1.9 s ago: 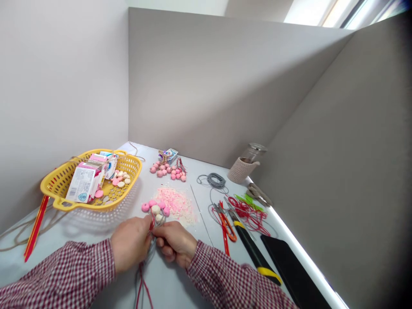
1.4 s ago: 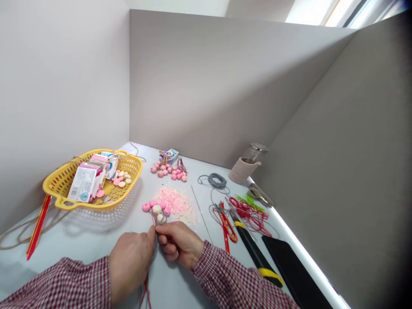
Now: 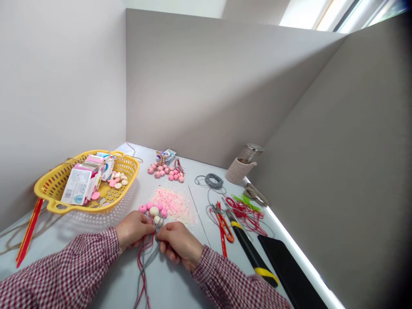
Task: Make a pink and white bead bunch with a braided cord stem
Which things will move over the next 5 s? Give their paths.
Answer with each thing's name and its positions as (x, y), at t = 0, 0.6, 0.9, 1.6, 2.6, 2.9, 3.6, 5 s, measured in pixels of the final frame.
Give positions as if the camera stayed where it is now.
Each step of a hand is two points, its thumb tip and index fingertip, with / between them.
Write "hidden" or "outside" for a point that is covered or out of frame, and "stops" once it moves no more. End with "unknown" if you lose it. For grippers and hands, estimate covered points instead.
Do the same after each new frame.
left hand: (158, 228)/(149, 235) (164, 227)/(151, 238) (162, 231)/(153, 240) (156, 237)/(151, 241) (149, 247)/(152, 249) (156, 265)/(162, 271) (157, 236)/(155, 238) (156, 232)/(152, 226)
right hand: (159, 237)/(160, 241) (154, 236)/(156, 243) (161, 236)/(162, 236) (155, 239)/(151, 243) (153, 234)/(154, 241) (154, 231)/(155, 238) (158, 235)/(157, 237) unknown

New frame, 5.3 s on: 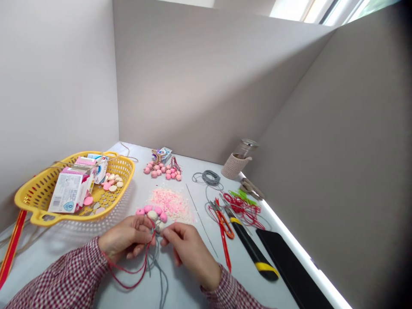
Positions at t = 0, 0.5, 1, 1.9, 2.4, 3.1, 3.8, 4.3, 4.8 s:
left hand: (155, 238)/(152, 228) (156, 236)/(151, 229) (156, 241)/(154, 237) (162, 246)/(156, 244) (161, 235)/(149, 241) (157, 227)/(148, 232) (153, 236)/(152, 233) (149, 246)/(152, 254) (149, 241)/(150, 245)
right hand: (165, 230)/(163, 243) (158, 234)/(156, 243) (158, 234)/(159, 238) (156, 231)/(157, 237) (160, 235)/(160, 241) (126, 285)/(134, 294) (155, 238)/(157, 244) (158, 231)/(158, 239) (157, 229)/(160, 237)

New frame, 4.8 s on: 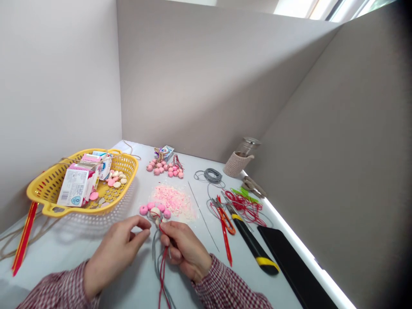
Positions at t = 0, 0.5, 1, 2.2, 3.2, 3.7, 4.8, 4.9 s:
left hand: (153, 234)/(154, 238) (166, 229)/(159, 240) (166, 225)/(159, 238) (149, 234)/(151, 242) (164, 239)/(157, 250) (164, 237)/(160, 252) (142, 241)/(149, 248) (144, 247)/(149, 256)
right hand: (160, 223)/(164, 231) (164, 229)/(163, 234) (157, 249)/(154, 255) (157, 239)/(161, 242) (159, 239)/(161, 243) (160, 265)/(157, 273) (158, 248)/(160, 254) (157, 246)/(158, 252)

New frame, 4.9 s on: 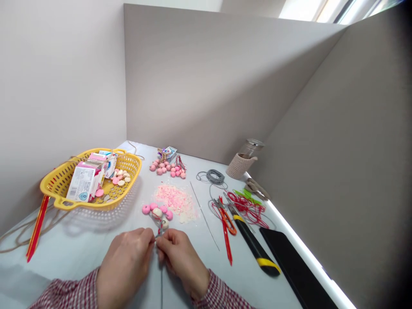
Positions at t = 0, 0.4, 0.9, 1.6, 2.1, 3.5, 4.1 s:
left hand: (146, 242)/(151, 251) (167, 282)/(168, 292) (168, 244)/(158, 257) (168, 237)/(163, 257) (161, 247)/(155, 258) (159, 251)/(154, 267) (161, 248)/(155, 264)
right hand: (159, 242)/(160, 247) (159, 237)/(162, 243) (165, 242)/(162, 245) (156, 278)/(151, 276) (160, 245)/(156, 257) (166, 251)/(165, 261) (162, 257)/(157, 270)

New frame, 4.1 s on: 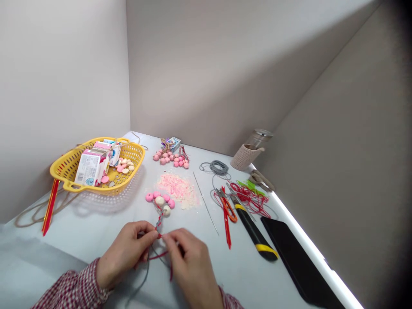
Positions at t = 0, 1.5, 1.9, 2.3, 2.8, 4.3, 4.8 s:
left hand: (164, 229)/(157, 243) (152, 236)/(154, 239) (159, 238)/(158, 251) (165, 236)/(164, 249) (163, 237)/(158, 249) (150, 237)/(152, 242) (162, 236)/(153, 244)
right hand: (165, 237)/(160, 248) (157, 235)/(159, 248) (165, 241)/(163, 253) (165, 250)/(156, 253) (166, 241)/(161, 248) (156, 236)/(160, 243) (160, 237)/(160, 241)

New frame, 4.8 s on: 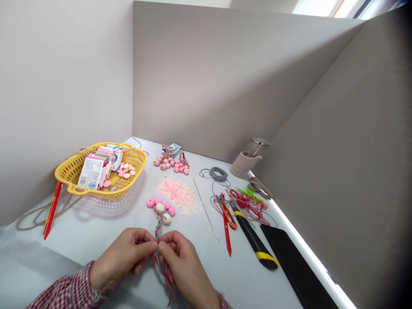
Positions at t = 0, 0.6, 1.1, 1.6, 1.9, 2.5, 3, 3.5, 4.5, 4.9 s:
pink and white bead bunch with red and gray cords: (160, 216) (161, 216) (161, 213) (167, 209) (172, 208) (176, 213) (170, 210) (171, 203) stops
left hand: (163, 241)/(154, 249) (165, 239)/(154, 251) (159, 225)/(154, 236) (160, 202)/(154, 211) (173, 173)/(166, 181) (173, 180)/(170, 185) (168, 181)/(167, 182) (169, 175)/(180, 176) (176, 181)/(171, 185) (177, 182)/(173, 187)
right hand: (162, 242)/(161, 246) (158, 259)/(151, 260) (156, 261)/(147, 244) (195, 198)/(188, 201) (200, 199)/(193, 202) (175, 186)/(172, 185) (169, 184)/(169, 188) (172, 179)/(174, 185) (170, 180)/(169, 180) (171, 181)/(172, 183)

